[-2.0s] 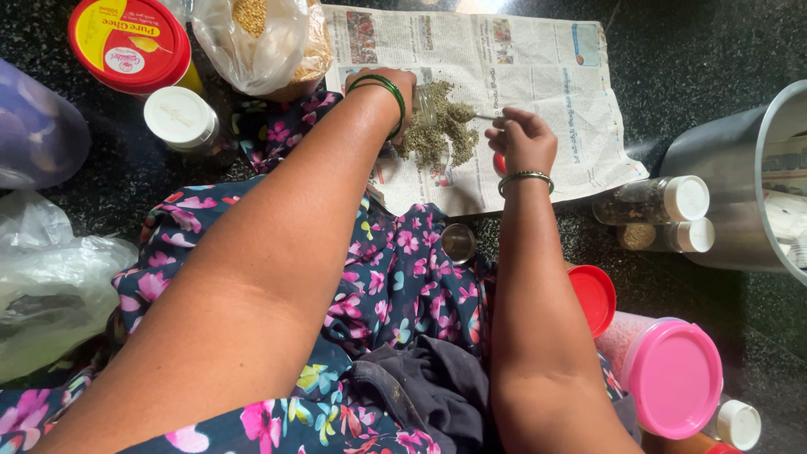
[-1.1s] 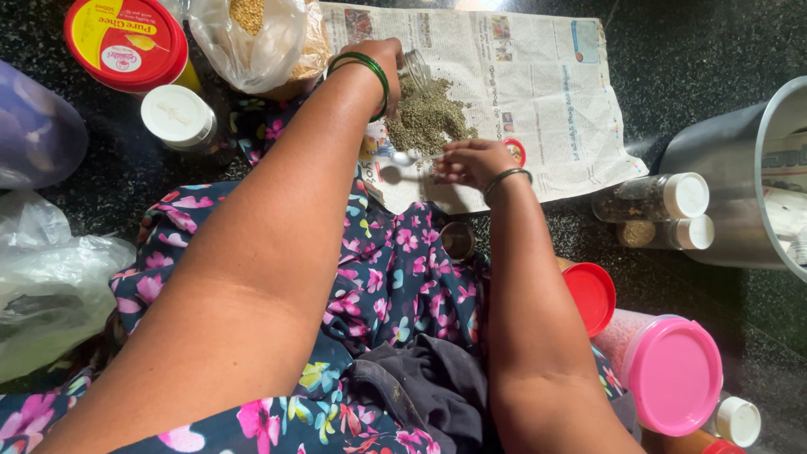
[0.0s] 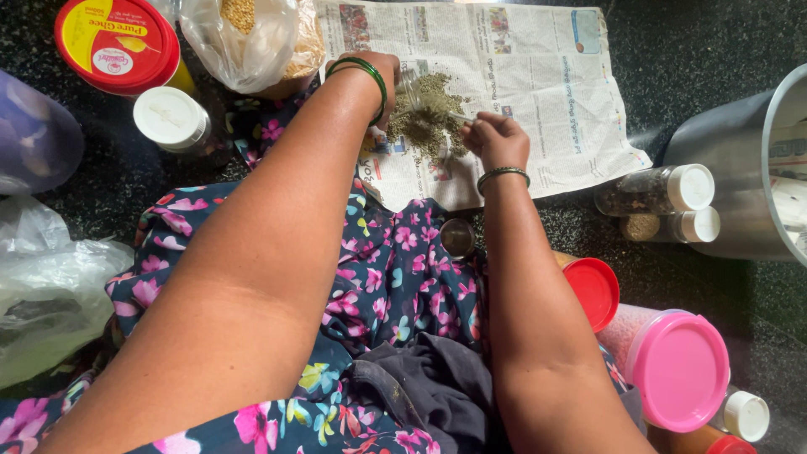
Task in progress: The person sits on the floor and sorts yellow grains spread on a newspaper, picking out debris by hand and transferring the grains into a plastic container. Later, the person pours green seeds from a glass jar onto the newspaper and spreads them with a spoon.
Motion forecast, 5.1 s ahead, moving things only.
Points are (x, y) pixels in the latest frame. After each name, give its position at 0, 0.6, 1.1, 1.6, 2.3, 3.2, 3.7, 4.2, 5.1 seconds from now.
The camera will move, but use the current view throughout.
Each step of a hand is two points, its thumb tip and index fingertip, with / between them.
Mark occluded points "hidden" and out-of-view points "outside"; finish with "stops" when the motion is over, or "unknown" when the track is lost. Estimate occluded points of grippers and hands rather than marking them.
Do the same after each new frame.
small metal spoon: (451, 122) (452, 79) (489, 112) (457, 119) (463, 112) (495, 149) (465, 125) (452, 125) (481, 85)
small clear glass jar: (402, 83) (407, 84) (405, 78) (409, 82) (416, 87) stops
left hand: (376, 128)/(387, 82) (382, 126)/(394, 70) (380, 124)/(391, 68) (379, 122)/(395, 61) (385, 125)/(403, 75) stops
right hand: (479, 121)/(479, 115) (481, 89)/(481, 75) (516, 121)/(516, 113) (478, 123)/(476, 116) (491, 122)/(485, 109) (518, 131)/(513, 132) (483, 126)/(474, 119) (472, 125)/(466, 117) (505, 95)/(508, 83)

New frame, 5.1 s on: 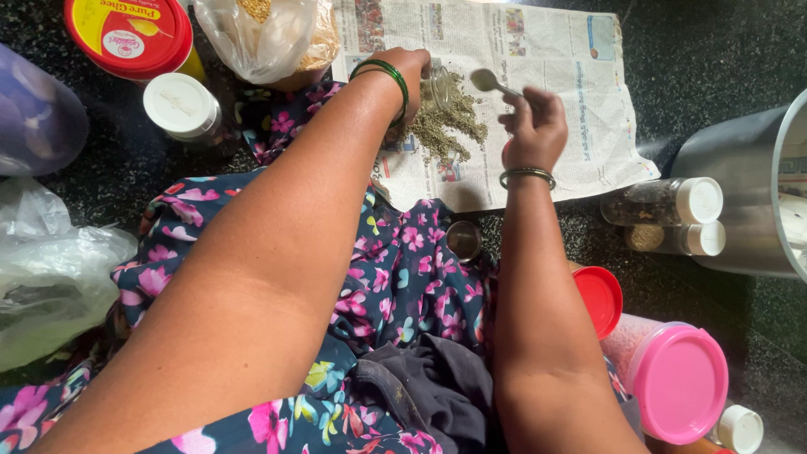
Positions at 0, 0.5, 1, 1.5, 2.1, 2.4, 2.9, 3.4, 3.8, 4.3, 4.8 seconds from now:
small metal spoon: (497, 86) (486, 108) (458, 116) (478, 102) (466, 80) (492, 95) (465, 107) (455, 121) (477, 104) (460, 81) (517, 118)
right hand: (520, 97)/(525, 86) (508, 122)/(502, 112) (480, 126)/(473, 115) (505, 116)/(497, 104) (494, 97)/(487, 79) (516, 111)/(517, 98) (487, 128)/(481, 110) (480, 136)/(470, 119) (506, 122)/(498, 106) (498, 96)/(482, 81) (545, 130)/(535, 117)

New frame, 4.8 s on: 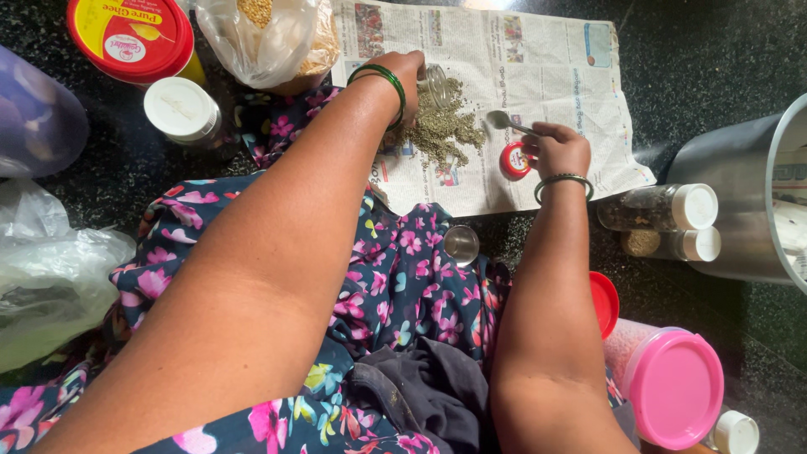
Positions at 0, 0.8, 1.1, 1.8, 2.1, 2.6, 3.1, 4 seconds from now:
small metal spoon: (514, 125) (470, 139) (449, 136) (487, 104) (463, 88) (492, 102) (476, 93) (464, 125)
right hand: (542, 137)/(533, 124) (483, 145)/(477, 138) (466, 137)/(459, 127) (516, 122)/(512, 106) (500, 99)/(494, 84) (516, 117)/(519, 106) (497, 113)/(499, 102) (486, 133)/(482, 123)

